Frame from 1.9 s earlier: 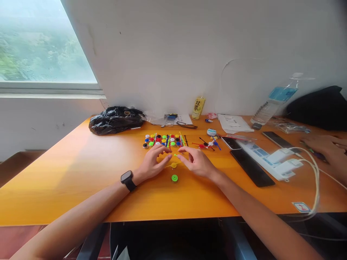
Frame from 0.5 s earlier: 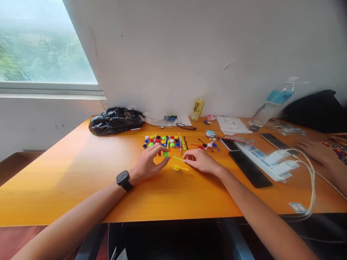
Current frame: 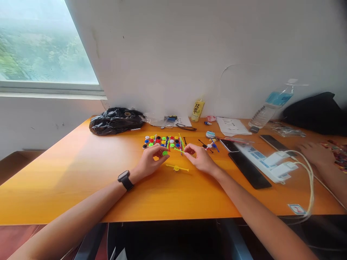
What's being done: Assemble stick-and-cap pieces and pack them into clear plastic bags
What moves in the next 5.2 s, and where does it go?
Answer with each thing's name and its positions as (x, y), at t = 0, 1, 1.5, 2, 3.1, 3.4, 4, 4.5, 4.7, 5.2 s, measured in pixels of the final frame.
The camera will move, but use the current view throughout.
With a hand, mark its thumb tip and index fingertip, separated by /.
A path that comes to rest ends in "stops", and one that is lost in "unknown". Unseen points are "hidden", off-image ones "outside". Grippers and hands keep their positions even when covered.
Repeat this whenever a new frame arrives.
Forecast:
green round cap: (165, 154) (167, 159) (169, 161) (171, 160) (171, 162) (171, 161) (171, 158) (171, 155) (170, 153) (168, 151)
green plastic stick: (181, 151) (185, 145) (185, 145) (171, 161) (169, 163) (170, 162) (171, 159) (172, 157) (170, 154) (165, 145)
yellow stick with yellow cap: (177, 168) (174, 160) (172, 154) (174, 157) (173, 161) (173, 161) (173, 159) (174, 157) stops
left hand: (169, 155)/(169, 152) (174, 172)/(178, 168) (173, 165)/(177, 161) (177, 168)/(180, 158) (172, 163)/(180, 158) (168, 161)/(177, 164) (172, 161)/(178, 157) (170, 156)/(171, 152) (169, 153)/(170, 150) (166, 148)/(165, 147)
right hand: (185, 153)/(184, 153) (189, 147)/(186, 147) (191, 144)/(190, 145) (179, 157)/(175, 158) (177, 162)/(176, 162) (175, 166)/(173, 161) (178, 160)/(175, 162) (183, 154)/(179, 146) (184, 153)/(181, 139) (188, 149)/(184, 162)

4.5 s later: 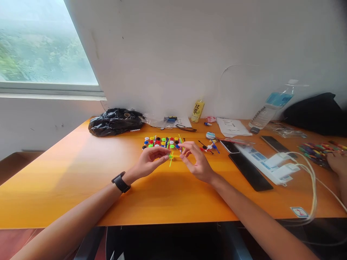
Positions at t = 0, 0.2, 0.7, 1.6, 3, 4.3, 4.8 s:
green round cap: (171, 157) (170, 155) (168, 152) (164, 149) (168, 164) (186, 159) (199, 149)
green plastic stick: (171, 158) (170, 156) (165, 146) (164, 146) (168, 163) (185, 157) (199, 147)
yellow stick with yellow cap: (174, 158) (174, 158) (171, 158) (172, 158) (173, 169) (190, 163) (204, 154)
left hand: (170, 157)/(171, 154) (168, 155)/(169, 151) (165, 150)/(165, 148) (162, 147)/(163, 147) (171, 158)/(172, 162) (169, 157)/(173, 153) (169, 158)/(172, 154)
right hand: (183, 155)/(178, 147) (184, 155)/(181, 141) (188, 150)/(184, 163) (181, 152)/(182, 156) (176, 170)/(173, 168) (190, 164)/(195, 164) (201, 152)/(205, 154)

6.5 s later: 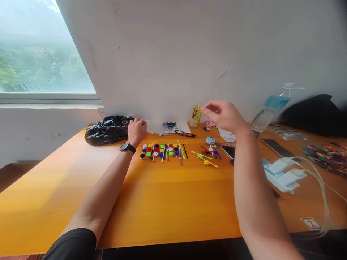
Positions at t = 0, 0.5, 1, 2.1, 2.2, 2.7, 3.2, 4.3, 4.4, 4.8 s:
clear plastic bag: (153, 126) (154, 127) (165, 129) (174, 135) (175, 134) (173, 135) (172, 134) (172, 126) (171, 126) (166, 134)
left hand: (146, 125)/(146, 125) (146, 131)/(147, 131) (157, 121)/(158, 125) (156, 133)/(153, 134) (154, 136)/(151, 137) (155, 135)/(155, 136) (159, 126)/(161, 121) (171, 140)/(177, 110) (171, 140)/(177, 112) (167, 145)/(182, 125)
right hand: (199, 108)/(202, 114) (196, 113)/(200, 119) (186, 120)/(186, 109) (190, 127)/(191, 126) (190, 125)/(190, 123) (188, 126)/(185, 122) (185, 123)/(181, 113) (185, 114)/(185, 106) (186, 112)/(186, 108) (181, 144)/(178, 139)

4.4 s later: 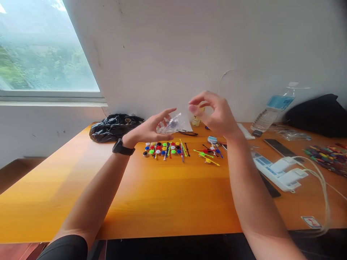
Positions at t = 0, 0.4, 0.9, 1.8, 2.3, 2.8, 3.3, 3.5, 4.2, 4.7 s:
clear plastic bag: (175, 123) (169, 130) (176, 134) (172, 136) (171, 136) (168, 134) (173, 133) (170, 128) (169, 125) (179, 120)
left hand: (173, 138)/(179, 110) (170, 142)/(184, 123) (175, 148)/(191, 129) unknown
right hand: (188, 111)/(189, 107) (184, 141)/(181, 136) (184, 162)/(171, 153) (186, 141)/(186, 140) (188, 144)/(189, 136) (188, 148)/(182, 141) (186, 142)/(178, 142) (185, 138)/(178, 136) (185, 139)/(171, 119) (188, 138)/(175, 112)

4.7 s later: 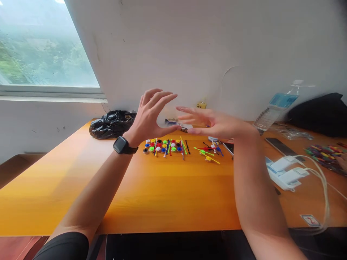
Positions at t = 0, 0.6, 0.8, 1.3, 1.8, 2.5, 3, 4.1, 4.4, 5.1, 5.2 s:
left hand: (181, 129)/(180, 97) (182, 129)/(181, 101) (185, 130)/(182, 101) (178, 131)/(179, 107) (179, 133)/(178, 111) (180, 134)/(177, 113) (178, 135)/(177, 112) (179, 132)/(177, 111) (178, 132)/(177, 110) stops
right hand: (190, 135)/(177, 109) (185, 120)/(176, 109) (182, 124)/(172, 110) (180, 124)/(178, 121) (181, 115)/(187, 116) (182, 119)/(185, 110) (183, 119)/(186, 107) (185, 114)/(184, 106) (187, 115)/(186, 104) (187, 114)/(186, 108) (187, 114)/(186, 107)

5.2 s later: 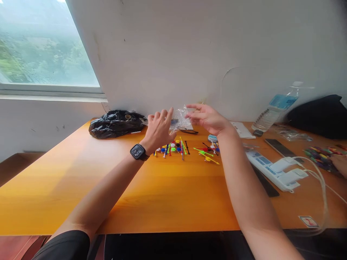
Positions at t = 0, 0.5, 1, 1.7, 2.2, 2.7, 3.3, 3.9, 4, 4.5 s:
clear plastic bag: (183, 118) (182, 124) (183, 124) (186, 126) (188, 124) (187, 126) (185, 122) (179, 123) stops
left hand: (176, 131)/(175, 108) (179, 138)/(177, 116) (181, 138)/(177, 115) (177, 148)/(179, 117) (176, 147)/(178, 116) (178, 147)/(179, 118) (176, 144)/(175, 115) (177, 145)/(180, 118) (176, 145)/(182, 119) (171, 141)/(183, 123)
right hand: (187, 114)/(186, 107) (187, 110)/(188, 105) (188, 113)/(189, 108) (189, 114)/(191, 105) (192, 111)/(194, 103) (198, 114)/(195, 112) (192, 120)/(194, 111) (187, 106)/(190, 94) (187, 105)/(189, 95) (184, 115)/(188, 113)

